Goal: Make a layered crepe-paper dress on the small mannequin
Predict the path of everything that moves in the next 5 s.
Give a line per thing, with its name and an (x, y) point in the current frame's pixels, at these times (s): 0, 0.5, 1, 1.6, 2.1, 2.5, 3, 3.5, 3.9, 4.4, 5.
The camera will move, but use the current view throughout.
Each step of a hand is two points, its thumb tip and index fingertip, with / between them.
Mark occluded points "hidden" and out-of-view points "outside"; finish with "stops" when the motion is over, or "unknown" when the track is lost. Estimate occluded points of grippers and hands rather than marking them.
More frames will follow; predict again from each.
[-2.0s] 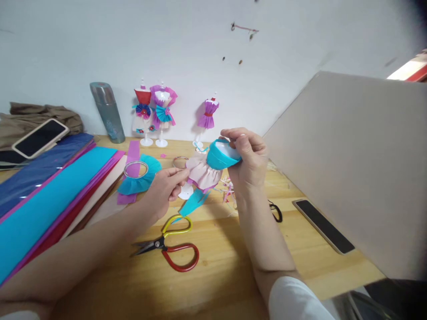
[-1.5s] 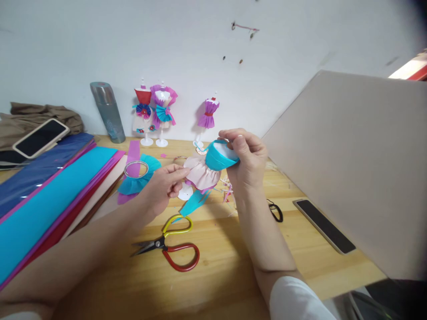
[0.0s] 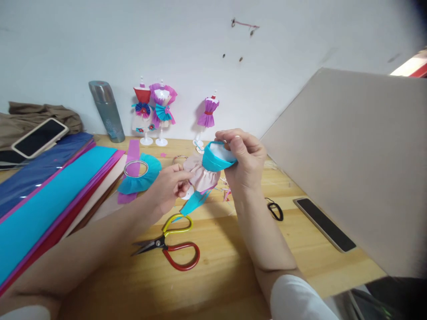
left hand: (195, 175)/(188, 175) (203, 180)/(195, 180) (201, 176)/(192, 183) (195, 169)/(192, 179) (196, 166)/(193, 181) (211, 184)/(198, 183) (207, 177)/(197, 185) (209, 181)/(200, 185) (206, 177)/(197, 186) (202, 169)/(193, 181) (209, 181)/(201, 195)
right hand: (232, 136)/(224, 139) (235, 132)/(229, 135) (237, 132)/(230, 134) (237, 131)/(232, 134) (241, 128)/(234, 132) (241, 127)/(234, 132) (239, 128)/(232, 132) (239, 128)/(232, 132) (238, 127)/(232, 132) (238, 127)/(232, 132) (234, 126)/(231, 133)

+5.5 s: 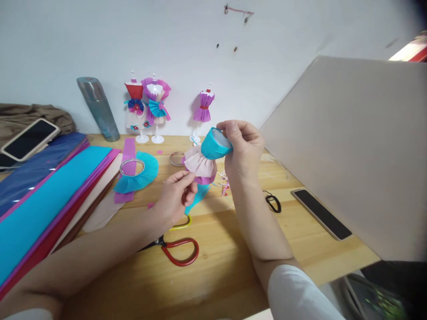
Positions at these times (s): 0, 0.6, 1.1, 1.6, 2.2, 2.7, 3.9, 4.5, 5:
small mannequin with teal bodice and layered skirt: (202, 161) (203, 161) (202, 162) (202, 163) (170, 147) hidden (174, 191) (173, 195) (174, 188)
narrow teal paper strip: (190, 206) (190, 206) (190, 206) (190, 206) (190, 206) (191, 207) (201, 201) stops
left hand: (201, 170)/(191, 185) (195, 172)/(197, 185) (173, 165)/(177, 178) (198, 186)/(195, 191) (181, 173)/(175, 178) unknown
right hand: (227, 119)/(224, 128) (227, 119)/(222, 127) (229, 118)/(224, 124) (236, 115)/(225, 116) (187, 167)/(188, 171) (198, 194)/(200, 195) (206, 190)/(214, 192) stops

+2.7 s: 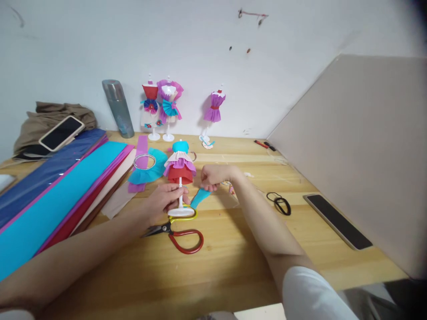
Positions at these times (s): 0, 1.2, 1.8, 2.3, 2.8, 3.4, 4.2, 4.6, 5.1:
teal crepe-paper ruffle: (150, 172) (150, 172) (150, 172) (151, 171) (152, 163) (202, 226) (199, 216) (200, 215) (201, 211)
thin white tape roll: (145, 162) (145, 162) (145, 162) (145, 162) (143, 153) (197, 196) (205, 186) (203, 185) (202, 184)
narrow teal paper strip: (199, 197) (209, 195) stops
right hand: (205, 189)/(207, 191) (214, 187)/(222, 188) (213, 188)/(220, 189) (214, 187)/(221, 189) (214, 185)/(220, 188) (205, 168)/(195, 168) (201, 173)/(202, 181) (204, 171)/(202, 178) (205, 169)/(199, 171)

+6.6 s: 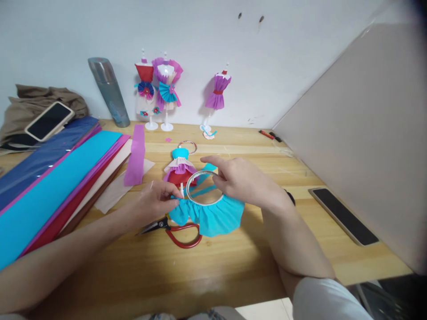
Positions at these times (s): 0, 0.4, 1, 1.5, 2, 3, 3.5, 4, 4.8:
teal crepe-paper ruffle: (207, 216) (206, 211) (191, 218) (173, 203) (168, 192) (190, 187) (189, 186) (187, 194) (186, 211)
thin white tape roll: (205, 188) (207, 181) (197, 184) (190, 178) (190, 166) (203, 174) (201, 175) (204, 179) (202, 180)
left hand: (182, 205)/(182, 204) (181, 204)/(179, 206) (168, 217)/(170, 218) (143, 189)/(136, 196) (145, 182)/(138, 188) (176, 179)/(168, 185) (174, 177)/(166, 184) (173, 183)/(160, 187) (166, 199)/(160, 204)
right hand: (217, 175)/(201, 159) (221, 173)/(203, 160) (209, 178)/(193, 176) (201, 167)/(198, 179) (209, 178)/(206, 182) (217, 175)/(228, 181) (214, 176)/(223, 184) (217, 182)/(228, 188) (228, 179)/(220, 183)

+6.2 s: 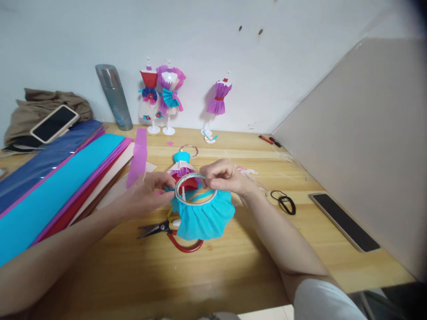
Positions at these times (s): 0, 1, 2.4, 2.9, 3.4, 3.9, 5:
teal crepe-paper ruffle: (203, 217) (197, 210) (189, 211) (183, 201) (184, 207) (177, 214) (165, 214)
thin white tape roll: (196, 188) (194, 184) (193, 185) (190, 179) (192, 182) (192, 190) (185, 188)
left hand: (180, 195)/(178, 195) (179, 187)/(179, 181) (177, 186)/(177, 177) (172, 183)/(168, 182) (179, 196)/(173, 197) (174, 200)/(172, 199) (163, 184)/(157, 183)
right hand: (208, 187)/(214, 190) (204, 183)/(213, 187) (198, 180)/(202, 185) (198, 179)/(195, 183) (197, 178)/(193, 183) (202, 182)/(195, 181) (192, 192)/(179, 184)

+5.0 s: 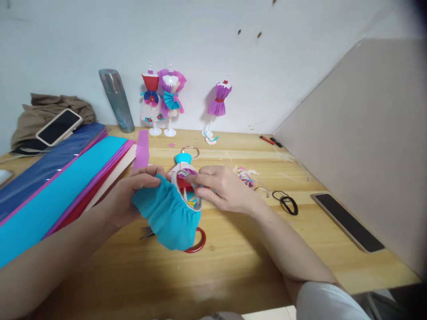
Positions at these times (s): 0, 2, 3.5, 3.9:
teal crepe-paper ruffle: (168, 214) (185, 191) (189, 201) (190, 192)
left hand: (166, 184)/(160, 184) (181, 183)/(176, 187) (182, 189)/(177, 192) (180, 185)/(183, 180)
right hand: (194, 193)/(182, 184) (201, 179)/(207, 185) (199, 189)/(188, 169) (197, 180)/(190, 175)

